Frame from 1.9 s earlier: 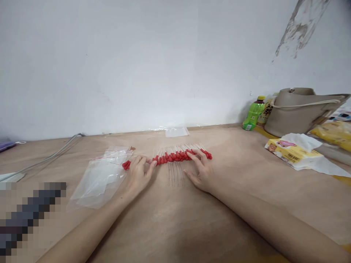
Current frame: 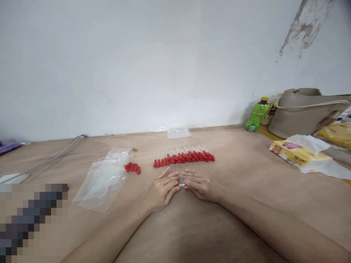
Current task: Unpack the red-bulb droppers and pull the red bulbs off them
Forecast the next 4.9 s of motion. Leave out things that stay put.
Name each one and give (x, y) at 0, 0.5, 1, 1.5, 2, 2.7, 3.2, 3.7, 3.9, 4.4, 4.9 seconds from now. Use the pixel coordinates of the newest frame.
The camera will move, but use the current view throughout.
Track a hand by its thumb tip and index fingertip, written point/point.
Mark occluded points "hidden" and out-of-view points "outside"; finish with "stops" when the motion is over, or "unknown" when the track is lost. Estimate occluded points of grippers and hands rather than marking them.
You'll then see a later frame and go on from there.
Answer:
red dropper bulb: (178, 186) (176, 187) (150, 173) (131, 162) (130, 164) (127, 166) stops
clear glass dropper tube: (183, 186) (182, 187) (188, 166) (184, 174) hidden hidden hidden hidden hidden hidden hidden
red dropper bulb: (155, 164) (155, 164) (155, 164) (155, 164) (155, 164) (163, 168) (168, 171) (173, 182) (174, 184) (176, 186) (177, 186)
clear glass dropper tube: (156, 155) (156, 155) (156, 155) (156, 155) (156, 155) (167, 158) (176, 160) (183, 181) (183, 182) stops
right hand: (187, 188)/(179, 184) (190, 187)/(182, 183) (196, 171)/(189, 167) (186, 178)/(184, 173) (182, 186)/(181, 171) (183, 185)/(182, 168) (187, 176)/(190, 155) (185, 183)/(181, 178) (185, 184)/(180, 179) (183, 185)/(177, 180) (184, 186)/(178, 183)

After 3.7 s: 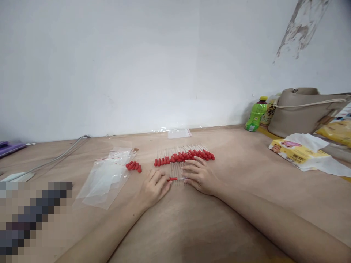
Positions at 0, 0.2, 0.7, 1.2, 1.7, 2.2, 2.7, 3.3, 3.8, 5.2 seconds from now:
red dropper bulb: (173, 179) (174, 181) (176, 183) (177, 183) (177, 185) (168, 181) (132, 150) (128, 162) (128, 163) hidden
clear glass dropper tube: (183, 178) (183, 180) (181, 181) (181, 182) (182, 184) (185, 179) (189, 165) (185, 173) hidden hidden
left hand: (170, 182)/(170, 179) (176, 184)/(177, 175) (176, 184)/(180, 177) (176, 185)/(181, 181) (176, 185)/(180, 184) (171, 184)/(174, 182) (135, 154)/(137, 148) (134, 162)/(129, 162) (133, 160)/(130, 164) (152, 166)/(151, 164)
right hand: (185, 180)/(181, 176) (185, 182)/(180, 177) (183, 182)/(178, 178) (183, 184)/(178, 181) (186, 185)/(181, 182) (194, 180)/(186, 177) (195, 169)/(190, 167) (184, 179)/(186, 174) (182, 183)/(183, 171) (190, 172)/(186, 165)

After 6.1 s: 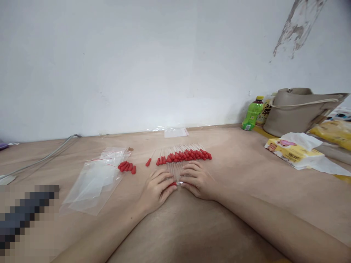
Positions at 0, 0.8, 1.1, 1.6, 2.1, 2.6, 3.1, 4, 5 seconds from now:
red dropper bulb: (173, 184) (175, 186) (175, 187) (174, 188) (158, 175) (116, 156) (117, 161) (118, 166) (118, 166)
clear glass dropper tube: (180, 183) (180, 185) (180, 186) (180, 187) (185, 173) (188, 166) (184, 173) hidden hidden
red dropper bulb: (148, 162) (148, 162) (148, 162) (148, 162) (148, 162) (148, 162) (148, 162) (150, 174) (172, 185)
clear glass dropper tube: (152, 153) (152, 153) (152, 153) (152, 153) (152, 153) (152, 153) (152, 153) (162, 168) (177, 184)
left hand: (174, 187)/(177, 180) (175, 188)/(180, 185) (174, 188)/(179, 187) (173, 190)/(177, 188) (155, 176)/(159, 173) (118, 157)/(115, 155) (121, 154)/(119, 157) (148, 175)/(147, 174) (173, 186)/(176, 182)
right hand: (183, 185)/(179, 182) (183, 188)/(180, 186) (185, 188)/(180, 186) (187, 189)/(180, 186) (191, 174)/(186, 170) (194, 170)/(190, 170) (183, 181)/(185, 175) (187, 176)/(184, 162) (179, 188)/(176, 181)

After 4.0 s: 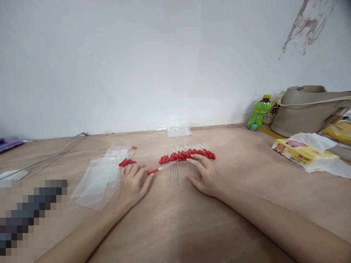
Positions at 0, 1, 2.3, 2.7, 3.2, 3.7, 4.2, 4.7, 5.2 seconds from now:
red dropper bulb: (153, 172) (174, 184) (173, 188) (162, 179) (118, 156) (112, 158) (119, 163) stops
clear glass dropper tube: (165, 167) (179, 183) (180, 187) (188, 167) (194, 167) (189, 173) hidden hidden hidden
left hand: (151, 173)/(149, 172) (175, 184)/(178, 181) (174, 189)/(178, 188) (160, 178)/(164, 175) (120, 157)/(116, 154) (119, 155)/(117, 159) (152, 168)/(150, 167) (161, 160)/(159, 164) (156, 159)/(155, 162)
right hand: (189, 175)/(187, 161) (182, 187)/(179, 180) (189, 189)/(182, 187) (196, 170)/(192, 167) (199, 170)/(195, 169) (190, 177)/(190, 172) (191, 174)/(190, 170) (194, 172)/(188, 166) (193, 173)/(189, 165)

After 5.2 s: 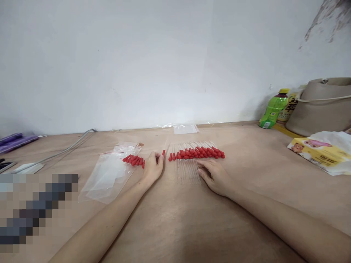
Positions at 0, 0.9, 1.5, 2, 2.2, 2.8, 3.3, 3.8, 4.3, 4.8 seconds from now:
red dropper bulb: (163, 153) (177, 177) (182, 182) (182, 184) (180, 185) (127, 144) (124, 154) hidden hidden hidden
clear glass dropper tube: (166, 145) (188, 176) (186, 180) (187, 183) (187, 184) (202, 164) (197, 170) hidden hidden hidden
left hand: (162, 156)/(161, 159) (176, 181)/(179, 174) (183, 185)/(188, 179) (181, 186)/(184, 184) (181, 187)/(185, 185) (129, 148)/(131, 146) (130, 153)/(128, 151) (149, 154)/(149, 154) (171, 157)/(168, 160) (168, 156)/(165, 159)
right hand: (201, 171)/(196, 162) (193, 178)/(189, 177) (190, 183)/(184, 180) (193, 186)/(188, 184) (195, 187)/(189, 184) (206, 166)/(201, 164) (199, 168)/(200, 167) (214, 167)/(212, 165) (202, 166)/(200, 164) (199, 166)/(199, 165)

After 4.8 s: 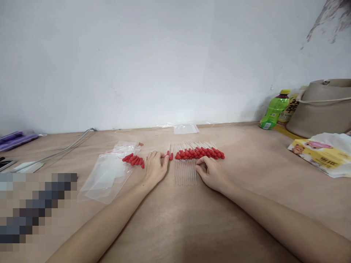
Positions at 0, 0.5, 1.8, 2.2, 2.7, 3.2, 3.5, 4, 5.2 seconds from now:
red dropper bulb: (168, 154) (175, 169) (183, 180) (186, 182) (182, 182) (152, 153) (119, 145) (123, 151) hidden
clear glass dropper tube: (170, 147) (182, 156) (189, 178) (189, 180) (188, 181) (202, 160) (203, 164) (198, 168) hidden
left hand: (167, 157)/(165, 159) (173, 171)/(173, 175) (184, 181)/(186, 176) (185, 183)/(189, 179) (183, 183)/(186, 180) (151, 156)/(153, 154) (124, 145)/(125, 144) (127, 147)/(126, 148) (166, 166)/(166, 168)
right hand: (199, 166)/(199, 166) (194, 173)/(196, 166) (191, 181)/(189, 176) (192, 182)/(189, 184) (195, 183)/(189, 182) (208, 163)/(205, 163) (208, 168)/(204, 166) (200, 169)/(197, 164) (202, 165)/(200, 163)

